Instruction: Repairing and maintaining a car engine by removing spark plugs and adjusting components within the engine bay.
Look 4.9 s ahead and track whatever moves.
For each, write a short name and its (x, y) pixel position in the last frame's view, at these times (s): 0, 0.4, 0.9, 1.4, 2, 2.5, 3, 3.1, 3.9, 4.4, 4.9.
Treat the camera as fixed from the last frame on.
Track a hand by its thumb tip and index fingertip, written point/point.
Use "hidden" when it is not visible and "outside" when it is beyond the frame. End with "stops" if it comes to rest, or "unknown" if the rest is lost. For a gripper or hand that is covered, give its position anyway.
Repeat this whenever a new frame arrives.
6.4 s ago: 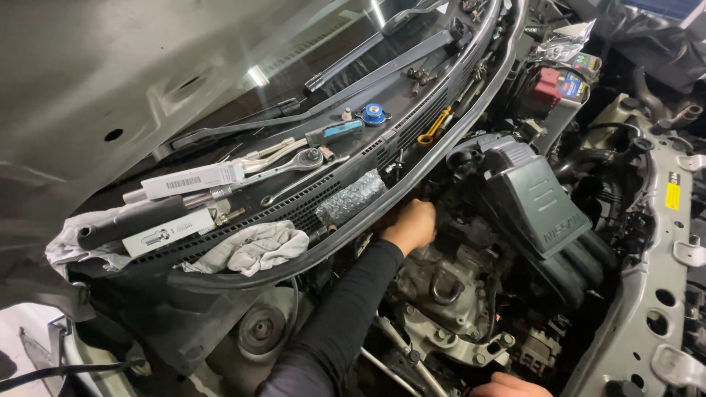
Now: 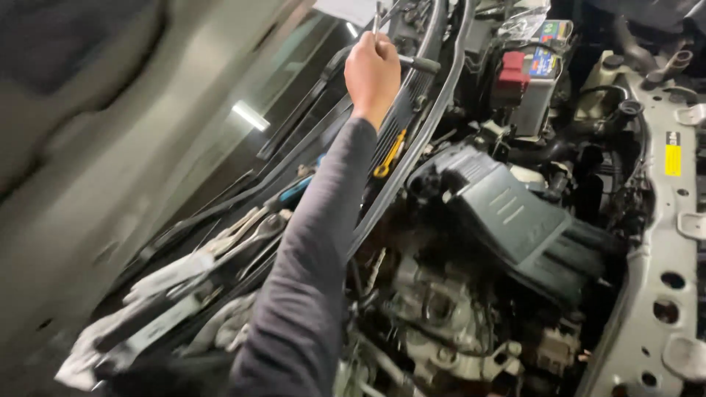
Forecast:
small ratchet with dark green grip: (406, 61) (462, 326) outside outside outside outside (519, 324) (492, 273) (489, 240) (471, 259) (449, 282)
chrome extension bar: (377, 24) (418, 157) outside outside outside outside hidden hidden hidden hidden hidden
left hand: (382, 45)/(385, 47) (446, 270)/(444, 276) outside outside outside outside (477, 318)/(497, 301) (449, 263)/(458, 251) (445, 256)/(444, 246) (439, 249)/(436, 243) (427, 245)/(431, 236)
right hand: (471, 392)/(463, 383) outside outside outside outside outside (501, 345)/(499, 317) (470, 287)/(475, 267) (451, 249)/(452, 243) (442, 254)/(443, 249) (442, 235)/(446, 233)

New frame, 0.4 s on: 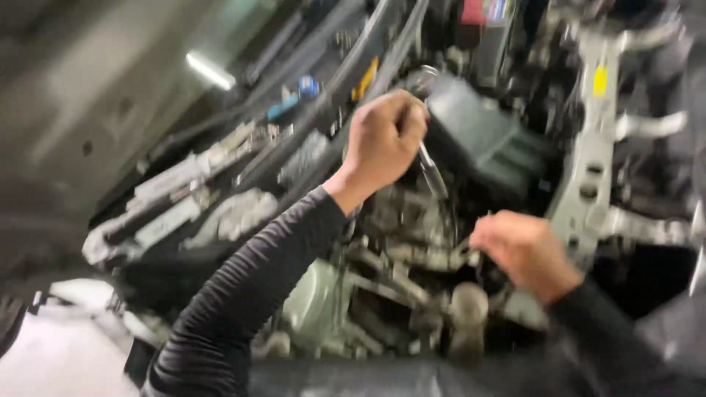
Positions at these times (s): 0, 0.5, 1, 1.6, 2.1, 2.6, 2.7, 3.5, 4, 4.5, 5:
small ratchet with dark green grip: (426, 157) (496, 311) (500, 364) (548, 390) (551, 366) (468, 155) (454, 131) (459, 130) (442, 141) (422, 153) (400, 167)
chrome extension bar: (401, 41) (462, 283) (435, 343) (500, 373) (511, 361) hidden hidden hidden hidden hidden hidden
small chrome socket: hidden (469, 255) (424, 288) hidden hidden hidden hidden hidden hidden hidden hidden
left hand: (416, 110)/(415, 120) (479, 285)/(491, 284) (418, 305)/(467, 284) (505, 396)/(522, 353) (510, 365)/(527, 342) (440, 164)/(455, 150) (423, 138)/(431, 130) (423, 149)/(422, 141) (419, 151)/(417, 147) (409, 148)/(412, 141) (406, 149)/(405, 150)
right hand: (479, 244)/(480, 236) (478, 322)/(480, 289) (485, 383)/(475, 360) outside/(535, 349) (542, 374)/(542, 350) (453, 170)/(454, 153) (436, 142)/(441, 128) (427, 139)/(428, 134) (419, 144)/(421, 141) (420, 128)/(424, 127) (389, 236)/(396, 224)

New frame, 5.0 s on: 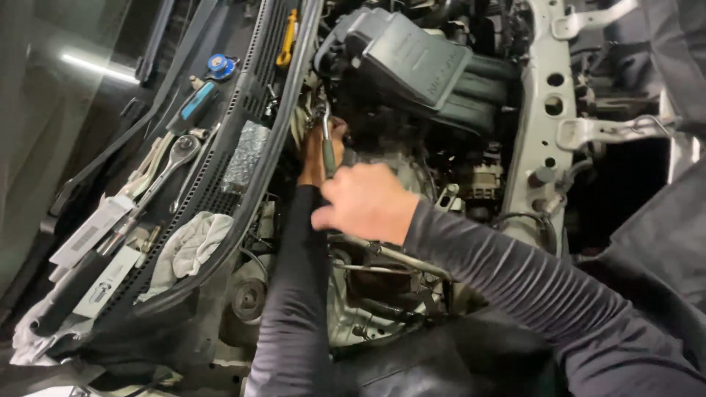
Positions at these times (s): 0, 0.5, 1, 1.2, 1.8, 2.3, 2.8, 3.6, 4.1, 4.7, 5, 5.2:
small ratchet with dark green grip: (328, 143) (351, 136) (363, 118) (332, 133) (349, 110) (344, 101) (326, 118) (342, 115) (363, 116) (377, 124) (368, 115) (363, 109)
left hand: (344, 127)/(343, 128) (350, 132)/(349, 132) (345, 129)/(349, 130) (358, 116)/(358, 119) (353, 121)/(346, 112) (357, 114)/(347, 115) (344, 128)/(337, 127) (353, 117)/(351, 121) (347, 123)/(348, 114) (357, 85)/(355, 100) (361, 78)/(362, 93) (363, 74)/(362, 88)
right hand: (330, 217)/(336, 204) (358, 168)/(355, 169) (344, 145)/(372, 140) (319, 179)/(352, 170) (339, 154)/(357, 150) (340, 137)/(359, 116) (322, 109)/(328, 99) (357, 147)/(352, 119) (369, 126)/(368, 122) (363, 119)/(364, 126) (361, 113)/(357, 119) (359, 110)/(354, 113)

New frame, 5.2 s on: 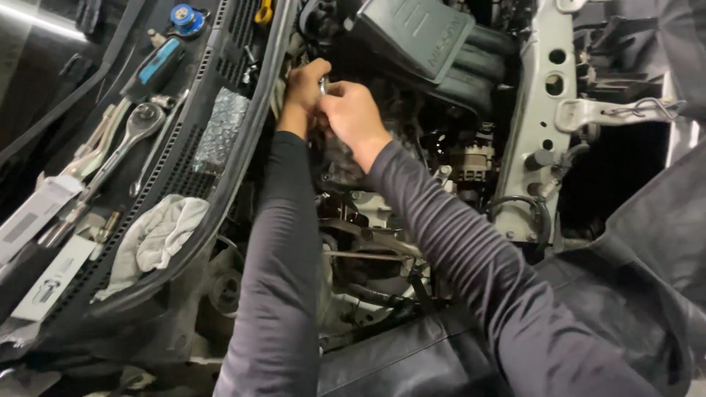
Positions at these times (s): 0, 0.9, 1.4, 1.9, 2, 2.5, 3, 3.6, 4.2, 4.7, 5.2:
small ratchet with dark green grip: (325, 99) (340, 90) (360, 103) (357, 103) (357, 104) (350, 100) (332, 93) (346, 96) (350, 97) (346, 102) (370, 162)
left hand: (324, 62)/(324, 78) (317, 63)/(326, 80) (328, 69)/(333, 87) (335, 65)/(338, 82) (337, 64)/(338, 81) (338, 60)/(337, 74) (295, 72)/(304, 90) (317, 58)/(322, 74) (330, 55)/(329, 69) (330, 66)/(331, 79) (323, 137)/(329, 151)
right hand: (319, 100)/(314, 104) (350, 87)/(350, 84) (337, 105)/(342, 113) (338, 101)/(346, 111) (338, 101)/(345, 111) (339, 98)/(340, 108) (344, 95)/(351, 92) (334, 106)/(342, 114) (340, 101)/(345, 112) (337, 105)/(346, 118) (351, 186)/(348, 155)

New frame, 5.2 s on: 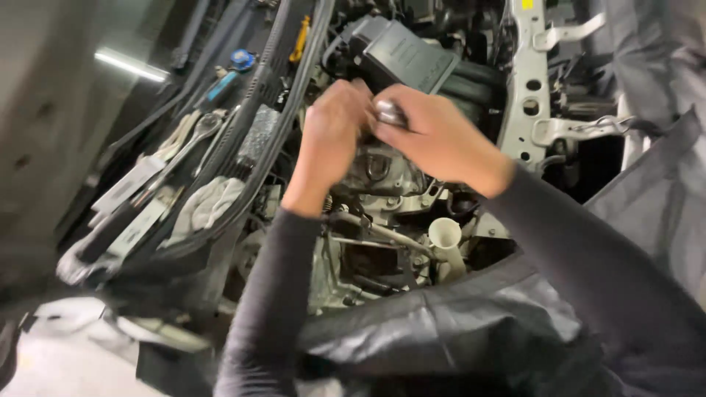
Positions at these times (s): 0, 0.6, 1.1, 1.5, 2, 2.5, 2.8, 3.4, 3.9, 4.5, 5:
small ratchet with dark green grip: (395, 116) outside outside (435, 240) (410, 253) (399, 348) (394, 357) (416, 356) (443, 202) (419, 185) (431, 180)
chrome extension bar: hidden (441, 314) (487, 367) hidden hidden hidden hidden hidden hidden hidden (144, 143)
small chrome socket: hidden hidden hidden hidden hidden (358, 348) (359, 365) (384, 355) (417, 206) (399, 184) (409, 178)
left hand: (363, 97)/(366, 111) outside outside (220, 212)/(222, 214) (199, 171)/(191, 176) (369, 369)/(360, 319) (365, 393)/(362, 319) (372, 330)/(393, 289) (330, 247)/(333, 233) (330, 96)/(322, 91) (332, 91)/(318, 78)
right hand: (380, 131)/(380, 110) outside/(535, 367) outside (390, 264)/(408, 228) (404, 250)/(399, 231) (408, 339)/(387, 324) (398, 354)/(388, 337) (394, 376)/(391, 331) (422, 216)/(423, 185) (405, 197)/(401, 172) (413, 191)/(413, 166)

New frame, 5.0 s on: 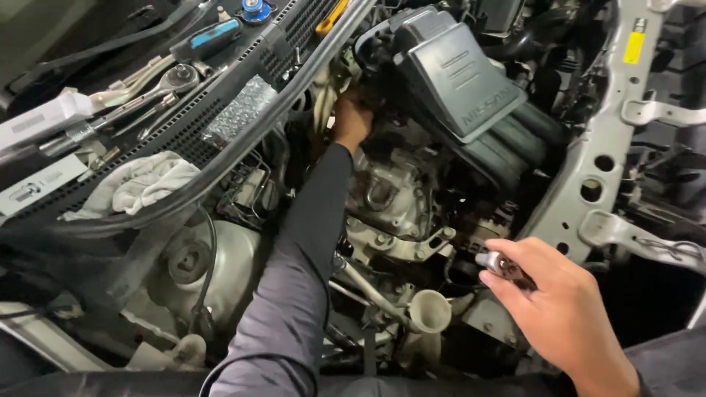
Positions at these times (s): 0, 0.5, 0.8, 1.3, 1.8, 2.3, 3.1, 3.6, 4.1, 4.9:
small ratchet with dark green grip: (514, 271) (505, 287) (505, 288) (507, 290) (508, 289) (508, 290) (518, 288) (519, 290) (517, 287) (518, 285)
small chrome socket: (482, 259) (471, 275) (472, 277) (477, 277) (477, 277) (477, 277) (482, 275) stops
left hand: (366, 111)/(355, 94) (377, 108)/(368, 95) (387, 100)/(377, 91) (393, 103)/(382, 94) (392, 103)/(380, 96) (389, 107)/(377, 94) (394, 97)/(379, 92) (389, 100)/(374, 89) stops
right hand: (484, 278)/(491, 245) (479, 295)/(481, 262) (480, 297)/(482, 261) (482, 301)/(482, 266) (482, 300)/(481, 265) (483, 299)/(483, 265) (492, 296)/(490, 261) (494, 303)/(492, 262) (493, 298)/(492, 262) (494, 294)/(491, 258)

